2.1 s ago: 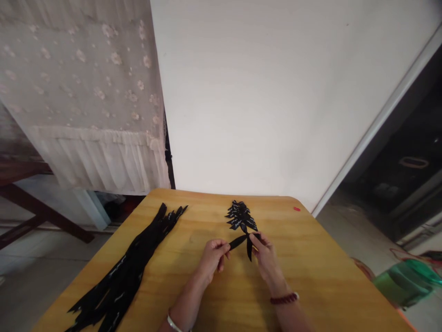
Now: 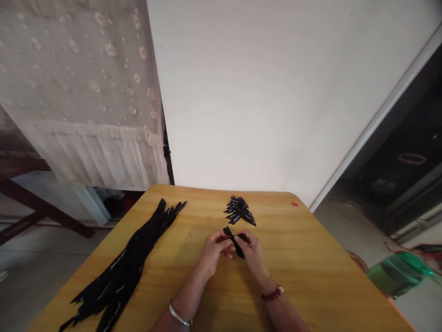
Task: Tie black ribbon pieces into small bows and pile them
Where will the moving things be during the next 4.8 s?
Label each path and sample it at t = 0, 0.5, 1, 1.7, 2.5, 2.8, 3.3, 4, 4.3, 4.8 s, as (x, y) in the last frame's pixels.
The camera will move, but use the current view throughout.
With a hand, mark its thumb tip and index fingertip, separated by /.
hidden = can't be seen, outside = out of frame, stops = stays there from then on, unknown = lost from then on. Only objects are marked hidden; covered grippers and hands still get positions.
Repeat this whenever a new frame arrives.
black ribbon bow: (233, 239) (232, 240) (233, 242) (225, 234) (229, 234) (232, 236) (233, 240) (241, 237) (243, 235) (234, 240)
left hand: (234, 241)/(233, 237) (233, 239)/(232, 243) (234, 242)/(233, 246) (227, 234)/(223, 237) (230, 236)/(227, 232) (233, 238)/(229, 230) (237, 242)/(231, 232) (237, 241)/(236, 250) (224, 230)/(224, 227) (237, 242)/(234, 240)
right hand: (235, 236)/(236, 239) (243, 230)/(238, 241) (240, 233)/(241, 246) (232, 245)/(233, 251) (250, 228)/(242, 230) (235, 240)/(233, 240) (235, 239)/(235, 240) (243, 234)/(244, 238) (245, 232)/(246, 236) (234, 238)/(237, 242)

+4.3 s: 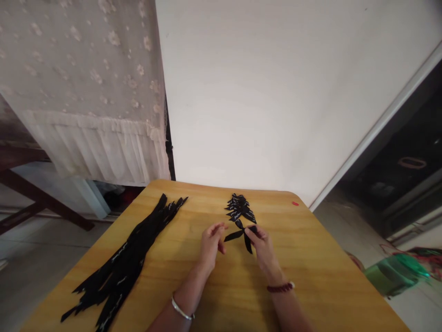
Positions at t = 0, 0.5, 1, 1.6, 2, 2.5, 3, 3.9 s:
black ribbon bow: (244, 232) (235, 237) (234, 237) (230, 235) (227, 231) (224, 228) (232, 238) (235, 243)
left hand: (225, 226)/(225, 224) (237, 238)/(235, 236) (235, 236)/(234, 238) (231, 233)/(229, 235) (229, 230)/(226, 234) (225, 228)/(223, 228) (233, 235)/(233, 235) (239, 239)/(238, 241)
right hand: (246, 229)/(246, 233) (235, 234)/(237, 239) (240, 230)/(242, 241) (238, 232)/(233, 245) (232, 240)/(235, 248) (231, 243)/(230, 246) (239, 231)/(239, 241) (239, 232)/(244, 244)

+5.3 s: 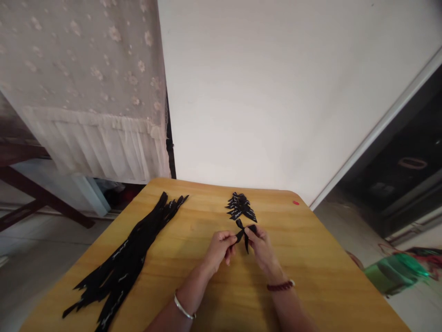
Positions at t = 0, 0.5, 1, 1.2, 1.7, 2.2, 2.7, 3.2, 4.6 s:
black ribbon bow: (244, 231) (236, 236) (242, 233) (240, 232) (236, 236) (234, 236) (230, 231) (227, 228) (234, 236)
left hand: (238, 236)/(236, 244) (232, 227)/(231, 235) (224, 223)/(223, 224) (235, 234)/(234, 228) (237, 236)/(235, 236) (236, 236)/(234, 238) (231, 231)/(228, 234) (228, 227)/(224, 229) (237, 236)/(236, 236)
right hand: (245, 229)/(247, 234) (236, 233)/(241, 240) (244, 229)/(248, 236) (241, 230)/(243, 236) (237, 232)/(239, 239) (239, 230)/(243, 241) (245, 226)/(235, 236) (232, 240)/(232, 244) (237, 233)/(239, 241)

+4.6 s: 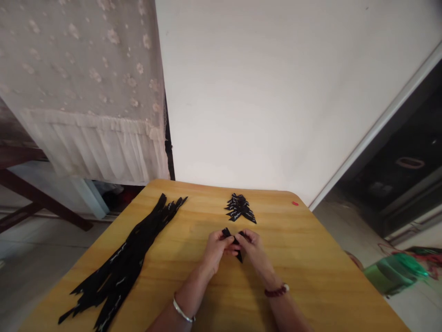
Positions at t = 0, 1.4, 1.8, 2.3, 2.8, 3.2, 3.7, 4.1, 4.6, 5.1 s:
black ribbon bow: (233, 238) (237, 236) (246, 231) (236, 236) (233, 236) (235, 239) (233, 234) (235, 237) stops
left hand: (237, 237)/(235, 237) (237, 237)/(232, 230) (227, 227)/(229, 230) (237, 239)/(235, 236) (235, 235)/(232, 237) (237, 238)/(234, 242) (233, 235)/(230, 235) (235, 238)/(233, 233) (233, 233)/(229, 237) (229, 227)/(228, 231)
right hand: (236, 234)/(239, 242) (238, 235)/(240, 238) (248, 230)/(250, 232) (236, 234)/(238, 238) (240, 231)/(239, 240) (240, 231)/(242, 242) (239, 232)/(235, 236) (236, 236)/(235, 238) stops

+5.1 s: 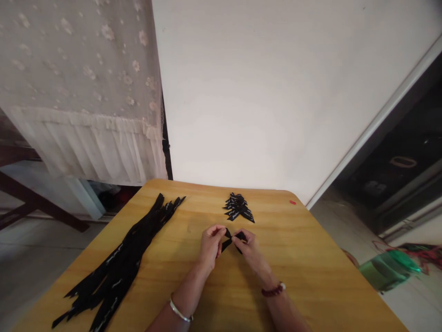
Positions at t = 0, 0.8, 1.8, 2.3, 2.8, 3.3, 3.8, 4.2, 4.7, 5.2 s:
black ribbon bow: (232, 238) (233, 237) (230, 234) (224, 228) (228, 232) (232, 238) (232, 240) (231, 237) (232, 241) (234, 241)
left hand: (227, 227)/(226, 231) (234, 236)/(232, 237) (229, 232)/(227, 235) (224, 227)/(220, 232) (228, 231)/(226, 233) (234, 234)/(233, 236) (234, 237)/(234, 237) (232, 235)/(232, 236) (234, 238)/(234, 237) (236, 239)/(235, 239)
right hand: (231, 236)/(234, 240) (234, 234)/(235, 240) (242, 226)/(235, 235) (230, 243)/(232, 246) (238, 232)/(235, 235) (235, 236)/(235, 239) (236, 232)/(239, 241) (245, 225)/(237, 235) (238, 229)/(242, 242) (239, 230)/(242, 242)

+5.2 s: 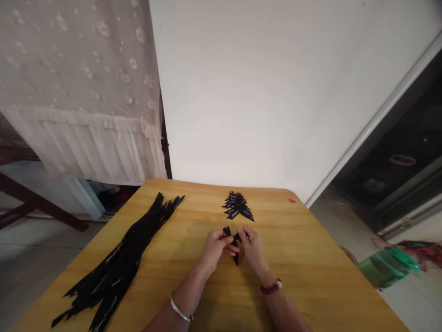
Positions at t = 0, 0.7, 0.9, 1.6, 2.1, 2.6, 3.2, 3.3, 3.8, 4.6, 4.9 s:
black ribbon bow: (233, 240) (231, 237) (234, 239) (233, 235) (241, 231) (235, 233) (232, 236) (231, 235) (230, 235) (232, 240) (232, 239)
left hand: (235, 237)/(234, 237) (233, 235)/(233, 236) (234, 237)/(235, 237) (235, 235)/(229, 229) (232, 233)/(229, 231) (230, 232)/(228, 229) (234, 236)/(231, 235) (233, 234)/(229, 236) (231, 233)/(229, 234) (233, 237)/(233, 238) (233, 236)/(232, 237)
right hand: (238, 228)/(242, 240) (237, 228)/(240, 240) (237, 229)/(240, 241) (231, 236)/(235, 239) (242, 229)/(244, 232) (235, 231)/(236, 235) (233, 232)/(234, 237) (238, 229)/(235, 234) (243, 226)/(237, 236) (237, 230)/(240, 240) (237, 229)/(241, 240)

